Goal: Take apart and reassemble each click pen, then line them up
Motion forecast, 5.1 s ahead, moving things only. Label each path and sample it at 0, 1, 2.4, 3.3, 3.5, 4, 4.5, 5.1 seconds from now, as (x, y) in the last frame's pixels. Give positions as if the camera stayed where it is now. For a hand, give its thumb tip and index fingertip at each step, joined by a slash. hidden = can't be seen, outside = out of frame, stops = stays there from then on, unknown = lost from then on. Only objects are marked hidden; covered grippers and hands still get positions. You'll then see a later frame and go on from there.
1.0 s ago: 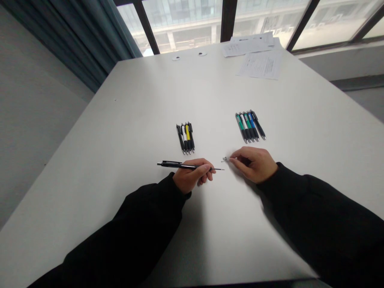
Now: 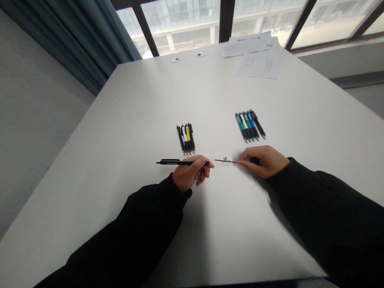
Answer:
black click pen (barrel): (182, 162) (184, 163) (227, 162) stops
left hand: (205, 157)/(211, 167) (205, 157)/(213, 166) (210, 168)/(215, 165) (209, 166)/(210, 163) (209, 166)/(209, 163) (207, 164)/(209, 164) (209, 167)/(209, 165) (210, 167)/(208, 167)
right hand: (240, 163)/(240, 164) (238, 160)/(236, 161) (249, 163)/(245, 160) (248, 160)/(245, 158) (248, 161)/(245, 158) (248, 160)/(246, 160) stops

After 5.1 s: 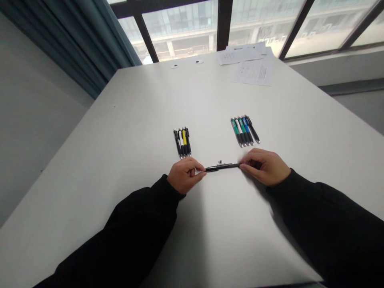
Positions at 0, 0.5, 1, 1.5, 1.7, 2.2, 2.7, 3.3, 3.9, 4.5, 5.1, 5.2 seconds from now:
black click pen (barrel): (221, 167) (221, 166) (221, 166) (220, 166) (219, 181) (214, 202) (212, 192) (209, 189) (216, 199) stops
thin ink refill: (221, 164) (221, 164) (221, 164) (221, 164) (221, 164) (221, 164) (224, 164) (240, 155) (244, 157) (235, 174) hidden hidden
left hand: (205, 172)/(203, 172) (203, 172)/(203, 173) (203, 171)/(202, 172) (205, 167)/(201, 163) (197, 154)/(204, 160) (223, 194)/(226, 187) (214, 182)/(217, 179) (211, 182)/(219, 177) (220, 191)/(226, 187) (226, 194)/(231, 190) (227, 196)/(228, 190) (227, 196)/(228, 189)
right hand: (243, 166)/(242, 166) (243, 166)/(241, 163) (243, 165)/(241, 164) (242, 167)/(241, 166) (240, 171)/(240, 171) (231, 178)/(229, 176) (231, 165)/(230, 166) (252, 156)/(250, 152) (255, 146)/(255, 151) (234, 169)/(239, 172) (230, 178)/(232, 176) (230, 178)/(227, 171)

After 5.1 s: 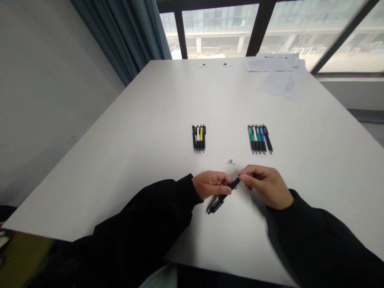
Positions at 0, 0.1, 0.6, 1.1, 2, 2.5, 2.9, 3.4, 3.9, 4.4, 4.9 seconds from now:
right hand: (239, 178)/(241, 178) (240, 178)/(238, 172) (237, 169)/(237, 165) (234, 170)/(235, 167) (228, 176)/(230, 168) (233, 173)/(231, 172) (241, 162)/(239, 162) (239, 163)/(236, 165) (236, 171)/(234, 171) (237, 172)/(235, 171) (238, 163)/(237, 155)

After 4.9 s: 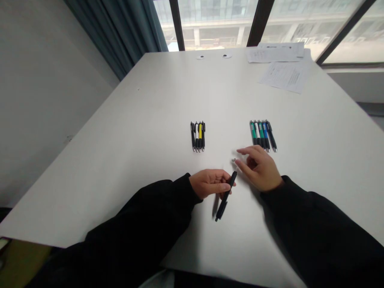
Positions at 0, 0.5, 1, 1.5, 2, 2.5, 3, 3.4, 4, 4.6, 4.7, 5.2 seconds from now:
black click pen (barrel): (226, 196) (226, 196) (225, 196) (224, 196) (221, 197) (220, 198) (220, 199) (220, 198) (220, 198) (222, 196) (227, 185) (239, 164)
silver pen tip cone: (234, 160) (232, 164) (238, 167) (239, 172) (239, 175) (238, 177) (239, 180) (239, 178) (239, 179) (237, 173) (226, 157) (234, 176)
left hand: (233, 189)/(234, 186) (233, 189)/(234, 185) (233, 189)/(232, 187) (232, 187)/(233, 188) (232, 190)/(233, 191) (232, 191)/(232, 192) (232, 192)/(232, 193) (232, 190)/(232, 192) (233, 190)/(233, 192) (233, 189)/(231, 188) (229, 177)/(227, 175) (231, 178)/(229, 173)
right hand: (239, 161)/(238, 153) (232, 170)/(226, 161) (241, 167)/(236, 165) (240, 175)/(236, 173) (240, 179)/(237, 177) (239, 180)/(237, 178) (235, 176)/(244, 187) (237, 172)/(244, 183) (235, 176)/(242, 184) (235, 170)/(245, 184) (239, 172)/(233, 173) (246, 157)/(241, 155)

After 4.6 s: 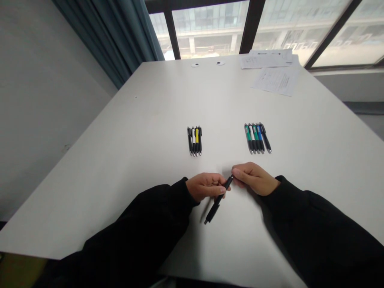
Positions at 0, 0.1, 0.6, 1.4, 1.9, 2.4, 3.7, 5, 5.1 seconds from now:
black click pen (barrel): (219, 199) (223, 188) (236, 168) (250, 186) (237, 170) (227, 154) (245, 138) stops
silver pen tip cone: (232, 176) (221, 161) (227, 178) (239, 211) (233, 196) hidden hidden (247, 153) (247, 153)
black click pen: (200, 140) (200, 140) (200, 140) (200, 140) (200, 140) (200, 140) (200, 140) (213, 147) (217, 152)
left hand: (229, 191)/(228, 191) (225, 180)/(224, 178) (227, 181)/(226, 176) (251, 201)/(243, 192) (243, 185)/(233, 179) (227, 164)/(219, 159) (227, 165)/(220, 165) (204, 158)/(210, 160) (206, 159)/(211, 162)
right hand: (231, 173)/(241, 186) (234, 175)/(229, 176) (241, 159)/(237, 157) (243, 155)/(242, 176) (247, 151)/(237, 165) (231, 169)/(234, 173) (242, 154)/(248, 161) (238, 161)/(246, 167) (238, 160)/(244, 163)

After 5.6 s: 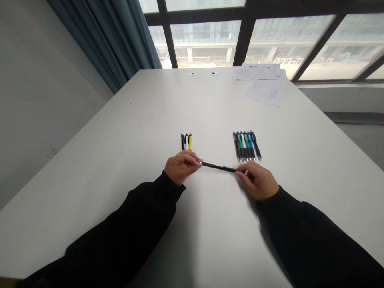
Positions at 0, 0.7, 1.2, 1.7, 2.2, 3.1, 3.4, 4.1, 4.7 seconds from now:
black click pen: (218, 167) (222, 162) (222, 162) (222, 164) (222, 164) (221, 167) (222, 168) (235, 183) (199, 193)
left hand: (203, 165)/(196, 166) (203, 163)/(200, 161) (202, 162)/(200, 160) (202, 159)/(199, 165) (201, 159)/(199, 167) (200, 159)/(194, 175) (201, 160)/(197, 178) (229, 200)/(229, 199) (225, 193)/(213, 197)
right hand: (238, 173)/(237, 173) (246, 165)/(244, 164) (245, 164)/(246, 162) (246, 163)/(246, 169) (246, 163)/(246, 173) (244, 163)/(248, 180) (245, 162)/(249, 181) (253, 163)/(244, 185) (223, 188)/(232, 203)

